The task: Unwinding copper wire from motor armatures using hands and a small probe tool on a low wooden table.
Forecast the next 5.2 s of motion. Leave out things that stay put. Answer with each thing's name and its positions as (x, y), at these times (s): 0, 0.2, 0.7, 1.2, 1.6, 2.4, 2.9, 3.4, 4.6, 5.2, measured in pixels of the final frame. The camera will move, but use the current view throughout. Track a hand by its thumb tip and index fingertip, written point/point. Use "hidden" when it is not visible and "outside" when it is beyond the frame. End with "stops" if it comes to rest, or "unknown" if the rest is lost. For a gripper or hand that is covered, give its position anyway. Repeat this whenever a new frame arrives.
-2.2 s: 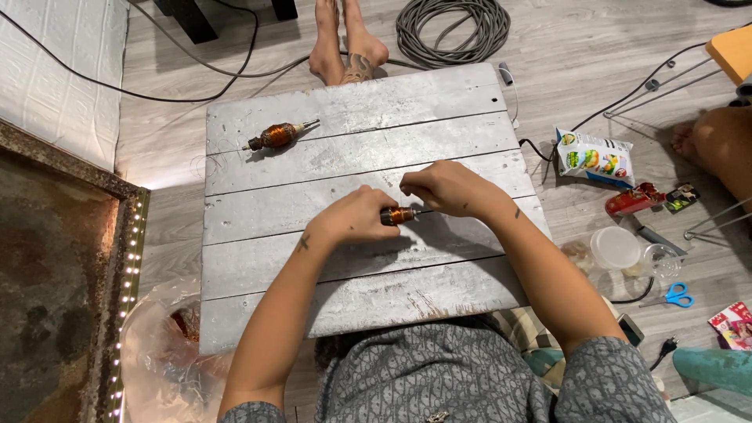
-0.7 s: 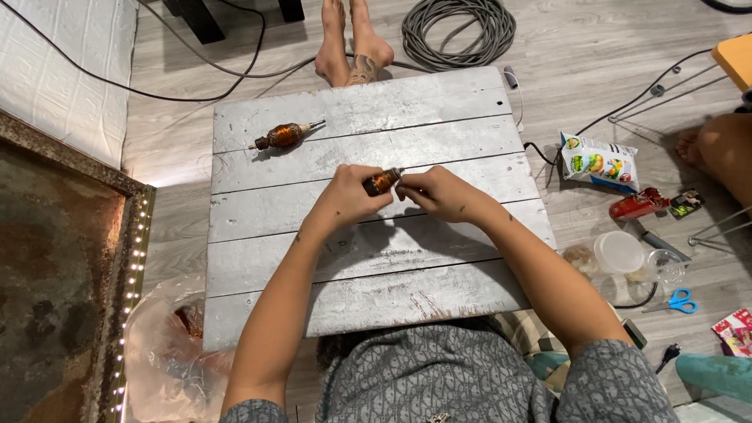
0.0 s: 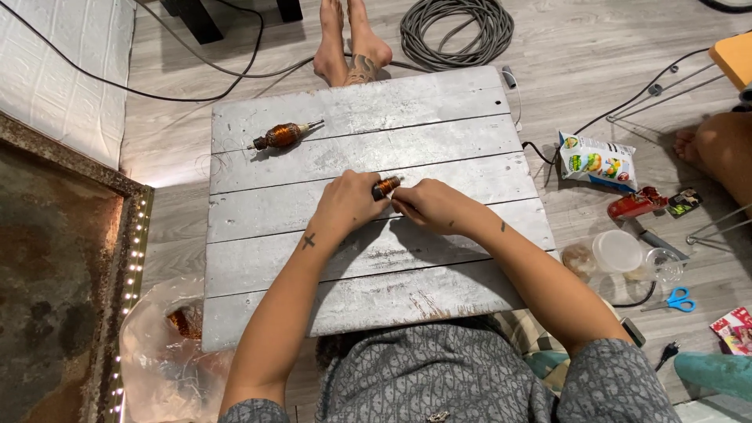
slim motor armature with dark core and copper windings: (377, 192) (369, 184) (388, 215) (368, 180) (384, 213) (383, 197) (364, 177) (389, 219) (359, 176) (391, 219)
left hand: (387, 203)/(376, 192) (382, 193)/(371, 194) (398, 226)/(381, 226) (385, 188)/(368, 200) (397, 226)/(377, 230) (387, 210)/(374, 213) (382, 181)/(364, 198) (398, 230)/(379, 234) (379, 185)/(364, 197) (404, 236)/(375, 237)
right hand: (400, 200)/(399, 207) (394, 199)/(394, 206) (411, 189)/(403, 191) (407, 192)/(389, 188) (409, 202)/(399, 199) (394, 201)/(401, 203) (396, 189)/(387, 193) (409, 186)/(394, 186) (397, 185)/(399, 192) (412, 188)/(398, 192)

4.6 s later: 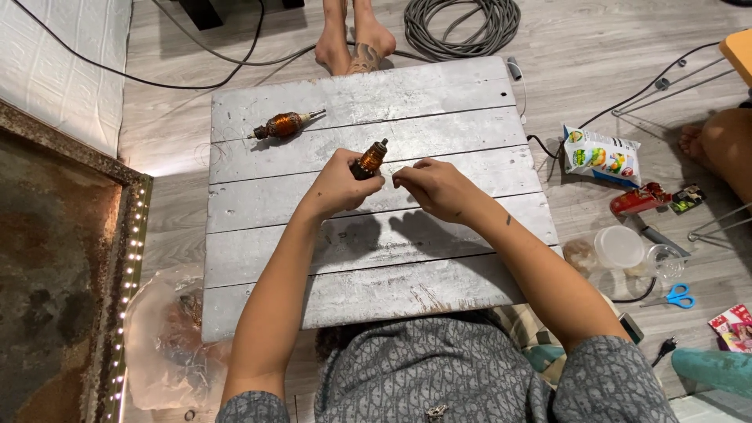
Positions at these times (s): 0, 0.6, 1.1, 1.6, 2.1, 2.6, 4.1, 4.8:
slim motor armature with dark core and copper windings: (363, 168) (395, 213) (378, 180) (377, 184) (368, 173) (348, 166) (399, 199) (391, 188)
left hand: (383, 178)/(368, 190) (407, 230)/(378, 230) (386, 190)/(372, 200) (383, 171)/(381, 190) (373, 155)/(378, 176) (348, 143)/(359, 167) (412, 208)/(382, 228) (402, 193)/(388, 213)
right hand: (402, 178)/(403, 185) (416, 182)/(402, 185) (411, 183)/(388, 179) (406, 176)/(398, 180) (405, 166)/(400, 174) (407, 177)/(398, 183) (403, 183)/(395, 188) (404, 173)/(396, 179)

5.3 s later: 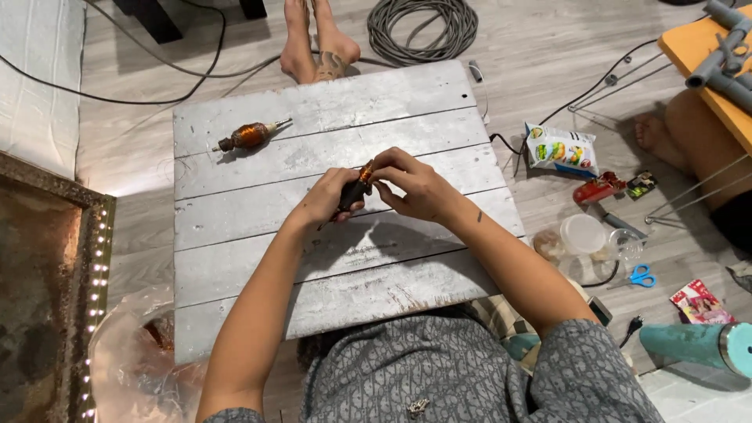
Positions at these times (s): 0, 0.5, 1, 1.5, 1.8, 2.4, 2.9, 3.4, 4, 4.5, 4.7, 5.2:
slim motor armature with dark core and copper windings: (353, 192) (357, 186) (357, 178) (354, 178) (350, 169) (356, 173) (342, 165) (360, 183) (373, 173) (402, 151) (402, 155) (391, 163)
left hand: (359, 169)/(360, 193) (361, 172)/(368, 186) (362, 176)/(367, 187) (369, 177)/(368, 181) (360, 169)/(362, 178) (360, 168)/(366, 181) (344, 159)/(353, 167) (371, 181)/(363, 201) (380, 187)/(385, 166) (359, 186)/(366, 159) (356, 180)/(364, 158) (374, 192)/(369, 161)
right hand: (376, 177)/(372, 178) (387, 177)/(385, 178) (384, 177)/(385, 149) (378, 176)/(372, 151) (381, 170)/(382, 156) (383, 172)/(380, 172) (380, 170)/(381, 145) (370, 190)/(365, 156) (382, 180)/(372, 142) (410, 130)/(412, 102) (407, 134)/(409, 110) (400, 146)/(403, 128)

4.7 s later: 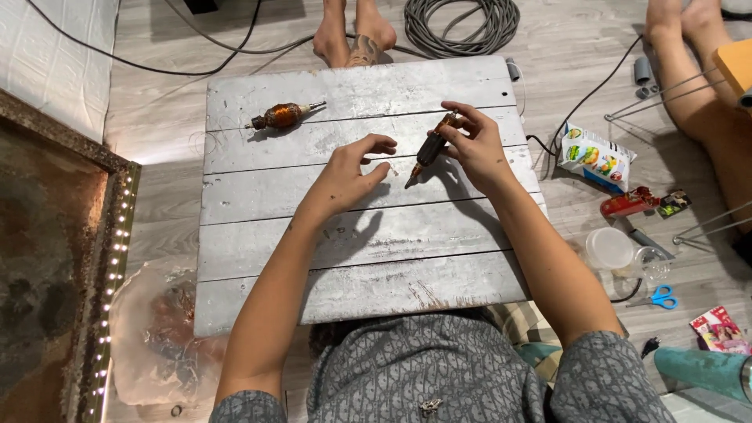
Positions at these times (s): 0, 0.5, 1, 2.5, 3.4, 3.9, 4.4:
slim motor armature with dark core and copper windings: (431, 148) (420, 155) (422, 141) (422, 137) (451, 182) (451, 229) (389, 181)
left hand: (384, 169)/(394, 147) (400, 183)/(398, 151) (399, 161)/(397, 145) (397, 150)/(394, 139) (436, 208)/(438, 223) (440, 264)/(451, 279) (393, 185)/(396, 151)
right hand: (440, 127)/(444, 103) (431, 139)/(436, 120) (444, 126)/(449, 111) (449, 131)/(459, 115) (475, 160)/(472, 139) (476, 204)/(468, 183) (403, 181)/(408, 161)

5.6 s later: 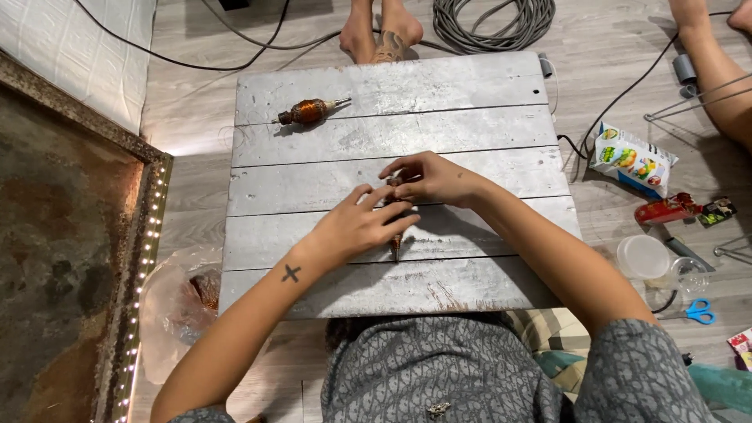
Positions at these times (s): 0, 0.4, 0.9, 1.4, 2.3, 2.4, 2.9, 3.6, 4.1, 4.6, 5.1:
slim motor armature with dark core and copper windings: (395, 215) (393, 230) (385, 236) (395, 234) stops
bulbous copper-wound motor armature: (309, 112) (309, 112) (309, 112) (306, 113) (325, 102) (354, 98) (501, 113) (501, 123) (506, 121) (515, 116) (515, 116)
left hand: (392, 221)/(411, 218) (387, 219)/(399, 221) (385, 234)/(395, 221) (210, 139)/(193, 109) (244, 65)/(249, 57) (284, 63)/(290, 54) (445, 108)/(452, 79) (294, 135)/(313, 106) (299, 205)/(304, 161) (292, 187)/(290, 167) (407, 149)/(389, 157)
right hand: (394, 194)/(383, 178) (368, 210)/(344, 198) (313, 134)/(304, 96) (308, 126)/(290, 97) (327, 116)/(311, 90) (352, 109)/(337, 85) (495, 129)/(486, 100) (500, 135)/(489, 103) (446, 118)/(401, 73) (637, 156)/(584, 138) (384, 161)/(368, 113)

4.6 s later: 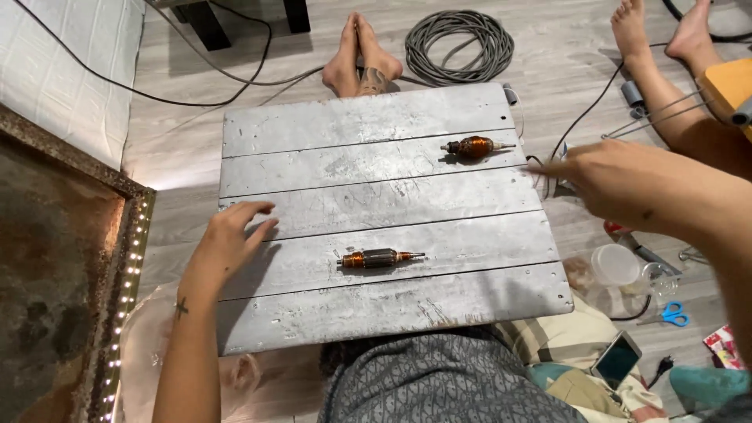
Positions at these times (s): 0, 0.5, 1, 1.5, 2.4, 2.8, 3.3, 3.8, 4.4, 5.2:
left hand: (274, 223)/(271, 203) (381, 182)/(365, 190) (377, 193)/(380, 185) (366, 169)/(379, 175) (384, 187)/(395, 176) (378, 180)/(386, 174) (400, 199)/(392, 156) (419, 200)/(423, 192) (570, 174)/(576, 165) (357, 248)/(360, 230)
right hand: (583, 179)/(537, 165) (360, 194)/(342, 151) (386, 190)/(381, 185) (408, 197)/(378, 162) (386, 193)/(383, 173) (395, 177)/(393, 172) (407, 164)/(403, 162) (479, 109)/(476, 105) (410, 191)/(408, 189) (415, 190)/(414, 184)

